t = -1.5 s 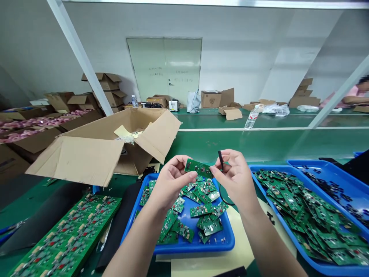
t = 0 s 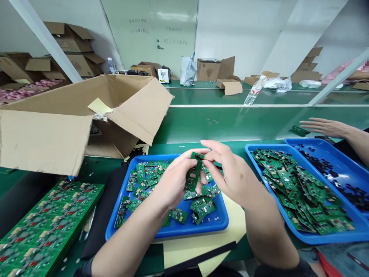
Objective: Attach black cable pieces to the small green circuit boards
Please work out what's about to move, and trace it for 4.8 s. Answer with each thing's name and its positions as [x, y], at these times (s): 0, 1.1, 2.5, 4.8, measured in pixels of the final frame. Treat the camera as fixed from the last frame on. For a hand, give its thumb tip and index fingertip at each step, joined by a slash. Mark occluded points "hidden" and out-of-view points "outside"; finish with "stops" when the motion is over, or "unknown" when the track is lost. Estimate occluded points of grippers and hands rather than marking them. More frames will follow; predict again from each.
small green circuit board: [194, 172] [196, 166] [199, 172] [204, 170]
flat black cable strip: [214, 164] [217, 162] [226, 149] [228, 208]
left hand: [200, 162]/[212, 151] [202, 156]/[212, 154] [207, 159]/[218, 163] [209, 177]/[211, 161]
right hand: [208, 162]/[197, 144] [207, 157]/[202, 141] [215, 157]/[211, 133] [215, 176]/[204, 167]

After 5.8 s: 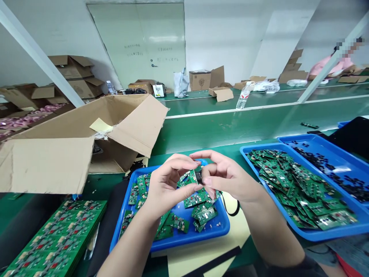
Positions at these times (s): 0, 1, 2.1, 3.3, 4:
small green circuit board: [189, 178] [194, 166] [196, 174] [199, 171] [192, 169]
flat black cable strip: [226, 206] [218, 171] [221, 169] [209, 154] hidden
left hand: [202, 188]/[197, 170] [197, 177]/[191, 160] [194, 165]/[196, 161] [199, 177]/[199, 164] [199, 177]/[200, 157]
right hand: [202, 183]/[189, 161] [202, 170]/[201, 168] [209, 161]/[206, 168] [211, 171]/[205, 149] [209, 174]/[203, 180]

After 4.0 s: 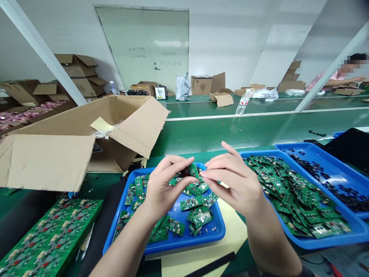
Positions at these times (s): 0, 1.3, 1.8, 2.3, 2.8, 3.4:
flat black cable strip: hidden [217, 196] [208, 174] [208, 176] [203, 174] [211, 165]
left hand: [197, 179]/[199, 160] [192, 180]/[192, 162] [195, 181]/[196, 159] [191, 175]/[199, 168] [194, 174]/[199, 169] [186, 167]/[186, 162]
right hand: [207, 176]/[201, 182] [196, 181]/[197, 181] [199, 177]/[199, 181] [197, 174]/[195, 180] [196, 168]/[196, 176] [200, 171]/[205, 160]

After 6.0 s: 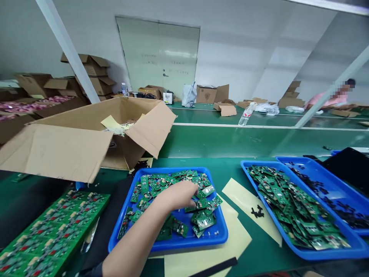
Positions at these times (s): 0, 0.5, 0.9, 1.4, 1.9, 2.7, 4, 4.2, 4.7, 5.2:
small green circuit board: hidden [197, 196] [194, 166] [192, 163] [199, 178] [195, 174] [195, 173] [196, 173] [199, 176] hidden
flat black cable strip: hidden [292, 172] [214, 154] [211, 157] [208, 162] [204, 161] [212, 165] [207, 162] [206, 165] [214, 160]
left hand: [195, 207]/[198, 199] [197, 206]/[198, 198] [199, 168]/[197, 166] [199, 166]/[193, 154] [206, 173]/[204, 171] [202, 169]/[207, 168] [201, 162]/[207, 165] [202, 162]/[206, 169] [205, 166]/[203, 181] [211, 173]/[214, 186]

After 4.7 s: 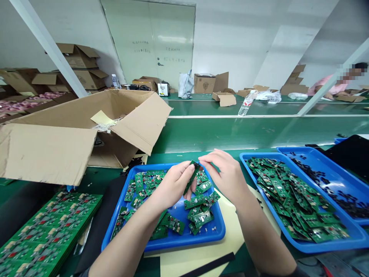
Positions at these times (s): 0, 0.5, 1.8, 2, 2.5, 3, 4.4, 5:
small green circuit board: [191, 177] hidden [192, 164] [189, 163] [193, 166] [196, 171] [199, 170] [200, 173]
flat black cable strip: [200, 164] [208, 158] [206, 175] [209, 180] [199, 169] hidden [222, 167] [215, 160]
left hand: [197, 165]/[196, 182] [205, 172]/[208, 186] [196, 168]/[198, 153] [194, 167]/[197, 152] [193, 166]/[197, 157] [202, 177]/[202, 162] [200, 169]/[204, 182] [203, 175]/[204, 189]
right hand: [203, 161]/[198, 164] [201, 167]/[197, 144] [213, 179]/[202, 175] [225, 182]/[213, 163] [199, 176]/[193, 167] [200, 177]/[202, 177] [213, 162]/[207, 166] [209, 170]/[206, 146]

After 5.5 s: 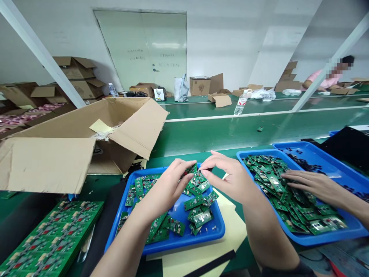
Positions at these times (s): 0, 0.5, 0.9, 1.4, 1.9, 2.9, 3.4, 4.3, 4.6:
small green circuit board: [191, 169] [191, 166] [193, 166] [193, 165] [194, 168] hidden hidden [194, 173] [198, 180]
flat black cable strip: hidden hidden hidden hidden [203, 178] hidden hidden hidden [217, 178]
left hand: [192, 175]/[199, 162] [191, 171]/[197, 160] [193, 173]/[198, 161] [195, 172]/[197, 160] [194, 174]/[196, 158] [190, 178]/[205, 158] [190, 178]/[204, 163] [185, 168]/[192, 162] [190, 171]/[196, 168]
right hand: [204, 172]/[201, 177] [203, 176]/[199, 180] [203, 175]/[199, 178] [202, 177]/[195, 177] [204, 173]/[200, 173] [197, 173]/[198, 178] [198, 173]/[196, 180] [213, 158]/[215, 160] [202, 184]/[213, 178]

